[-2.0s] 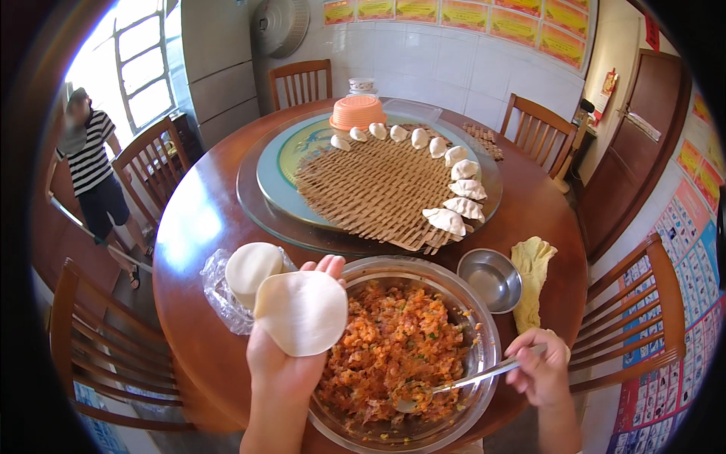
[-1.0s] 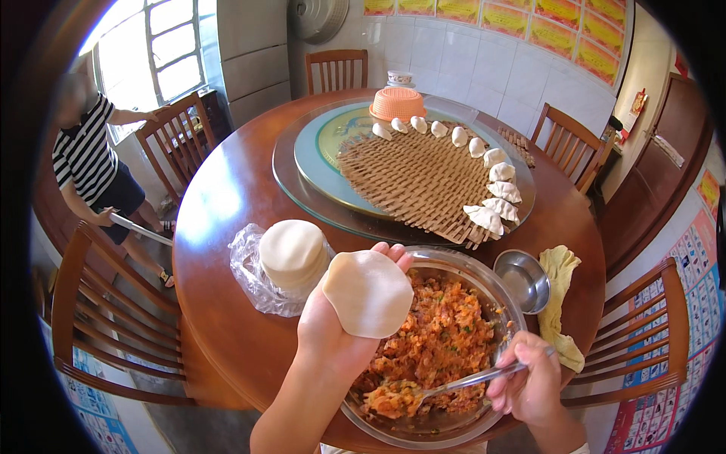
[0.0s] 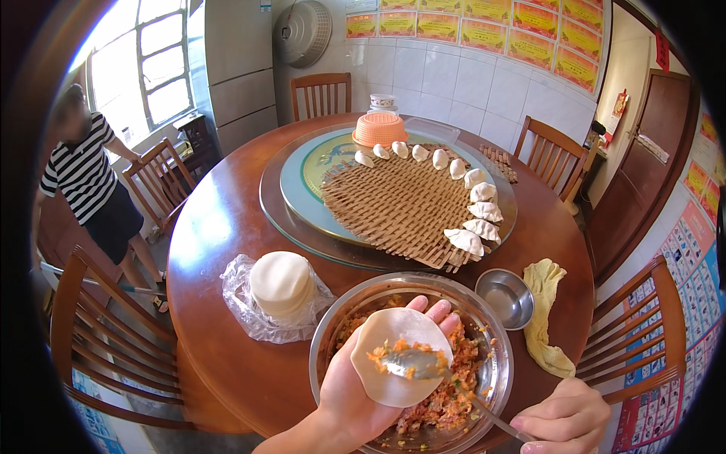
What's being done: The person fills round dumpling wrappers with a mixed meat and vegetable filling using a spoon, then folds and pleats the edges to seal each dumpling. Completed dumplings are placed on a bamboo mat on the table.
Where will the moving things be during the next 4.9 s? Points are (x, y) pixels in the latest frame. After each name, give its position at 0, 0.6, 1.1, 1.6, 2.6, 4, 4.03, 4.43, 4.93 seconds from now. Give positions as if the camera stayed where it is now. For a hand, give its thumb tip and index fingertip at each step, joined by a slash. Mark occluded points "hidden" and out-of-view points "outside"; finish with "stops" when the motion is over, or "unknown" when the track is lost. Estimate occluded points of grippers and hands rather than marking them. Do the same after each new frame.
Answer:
round dumpling wrapper: (400, 356) (401, 354) (399, 352) (397, 351) (346, 333) (392, 362) stops
metal spoon: (471, 398) (477, 389) (472, 380) (457, 394) (487, 395) (539, 385) stops
right hand: outside/(535, 449) outside/(551, 445) (540, 443)/(534, 423) outside/(531, 434) (517, 395)/(522, 379) (432, 426)/(430, 394) (432, 425)/(428, 394) (442, 409)/(429, 393) (441, 405)/(429, 399)

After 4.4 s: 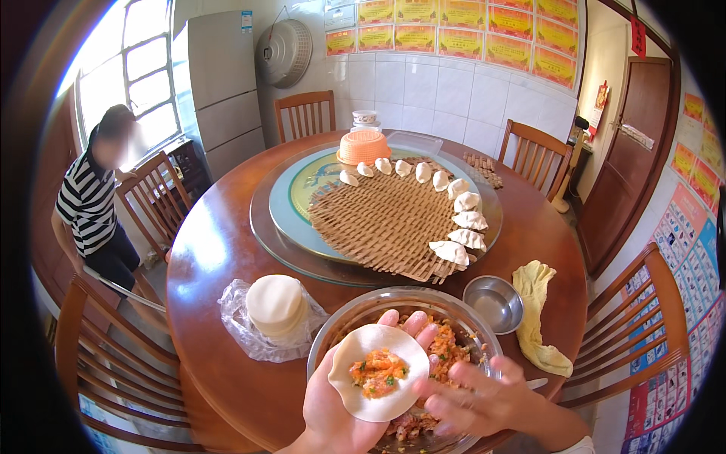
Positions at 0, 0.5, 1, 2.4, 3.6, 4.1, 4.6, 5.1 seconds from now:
round dumpling wrapper: (379, 372) (380, 373) (359, 363) (406, 384) (426, 384) (451, 364) (449, 353) (451, 362)
left hand: (347, 336)/(387, 311) (348, 336)/(387, 311) (331, 329)/(365, 300) (391, 344)/(435, 328) (415, 364)/(432, 336) (431, 375)/(431, 361) (421, 374)/(418, 356) (412, 368)/(413, 356)
right hand: (436, 415)/(421, 400) (435, 410)/(421, 405) (583, 314)/(582, 294) (444, 423)/(443, 412) (447, 372)/(450, 364) (450, 363)/(451, 342) (465, 340)/(446, 338) (460, 359)/(443, 349)

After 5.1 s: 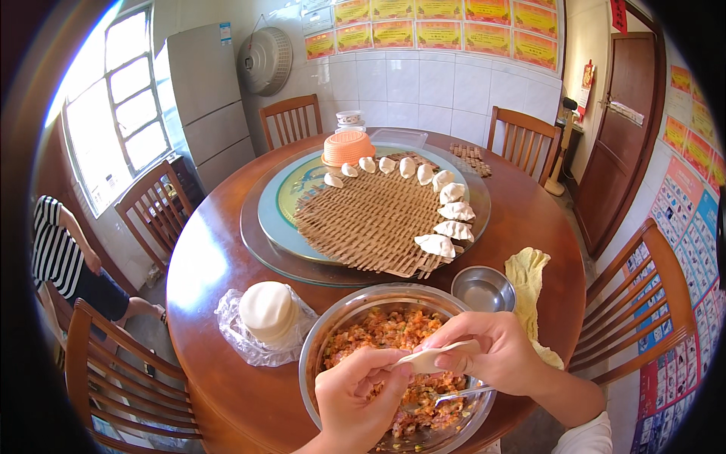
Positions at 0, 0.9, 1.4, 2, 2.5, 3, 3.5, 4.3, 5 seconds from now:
round dumpling wrapper: (434, 358) (443, 360) (442, 363) (440, 368) (430, 377) (423, 377) (432, 377) (427, 374) (426, 382)
left hand: (397, 366)/(398, 353) (419, 373)/(416, 358) (407, 368)/(409, 365) (413, 373)/(412, 358) (409, 369)/(406, 360) (406, 365)/(405, 358) (428, 377)/(423, 370) (414, 370)/(415, 359) (416, 371)/(416, 361)
right hand: (441, 354)/(425, 345) (428, 367)/(427, 347) (443, 349)/(431, 347) (431, 369)/(428, 358) (434, 375)/(427, 366) (438, 377)/(435, 362) (438, 377)/(429, 355) (440, 377)/(438, 361) (435, 372)/(438, 360)

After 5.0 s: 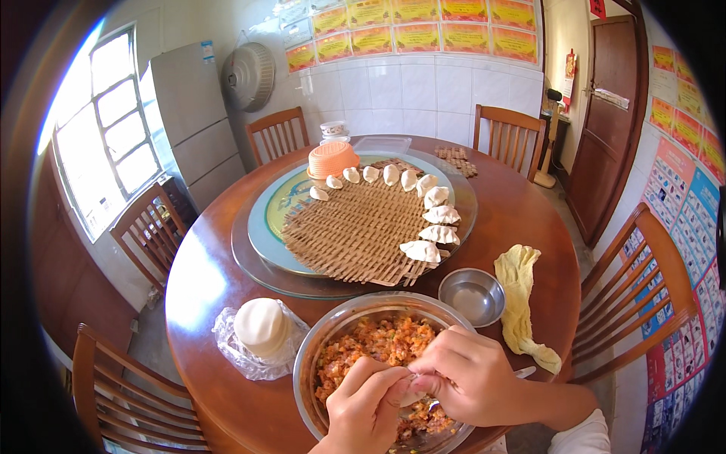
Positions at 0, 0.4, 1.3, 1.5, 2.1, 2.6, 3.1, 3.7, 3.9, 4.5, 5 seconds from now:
round dumpling wrapper: (413, 388) (409, 386) hidden hidden hidden (413, 407) (421, 404) (422, 399) (426, 390) (429, 387) (437, 388)
left hand: (403, 378)/(402, 368) (391, 379)/(388, 369) (416, 409)/(425, 388) (412, 428)/(424, 401) (409, 405)/(411, 398) (406, 411)/(406, 396) (400, 403)/(407, 391) (400, 399)/(402, 385) (403, 395)/(401, 378) (394, 392)/(390, 395) (407, 397)/(396, 413)
right hand: (422, 378)/(423, 366) (407, 400)/(392, 355) (398, 419)/(388, 398) (393, 428)/(381, 407) (392, 426)/(387, 408) (383, 427)/(371, 401) (395, 424)/(388, 399) (397, 419)/(387, 387) (416, 407)/(399, 374) (423, 410)/(398, 376) (437, 411)/(405, 390)

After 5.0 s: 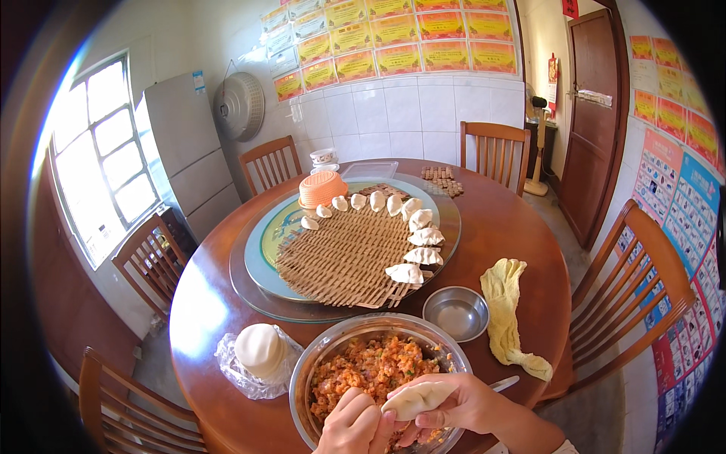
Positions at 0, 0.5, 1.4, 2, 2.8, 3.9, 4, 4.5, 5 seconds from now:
round dumpling wrapper: (417, 400) (435, 416) (412, 429) (521, 271) (480, 282) (479, 283) (479, 283) (479, 283) (455, 271)
left hand: (389, 408)/(380, 423) (414, 429)/(397, 432) (434, 401)/(410, 400) (314, 357)/(308, 369) (319, 357)/(318, 373) (324, 360)/(325, 369) (324, 361)/(325, 369) (323, 361)/(324, 373) (317, 358)/(313, 376)
right hand: (417, 420)/(389, 402) (429, 437)/(404, 433) (400, 449)/(391, 446) (521, 264)/(495, 283) (485, 274)/(470, 292) (484, 273)/(468, 296) unknown

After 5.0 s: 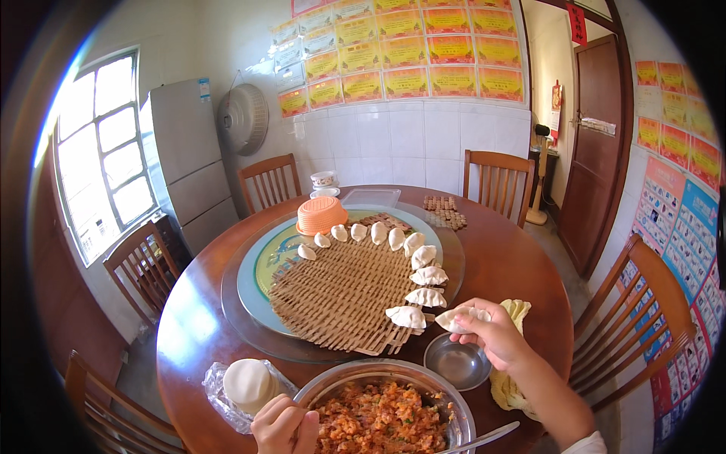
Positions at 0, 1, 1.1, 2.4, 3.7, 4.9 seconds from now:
round dumpling wrapper: (462, 319) (373, 331) stops
left hand: (312, 408)/(308, 425) (255, 386)/(246, 379) (258, 391)/(248, 378) (270, 386)/(259, 388) (223, 374)/(226, 372) (250, 398)/(247, 388)
right hand: (459, 312)/(453, 313) (373, 323)/(377, 312) (372, 328)/(376, 315) (303, 365)/(308, 361) (265, 392)/(269, 388) (262, 395)/(267, 386)

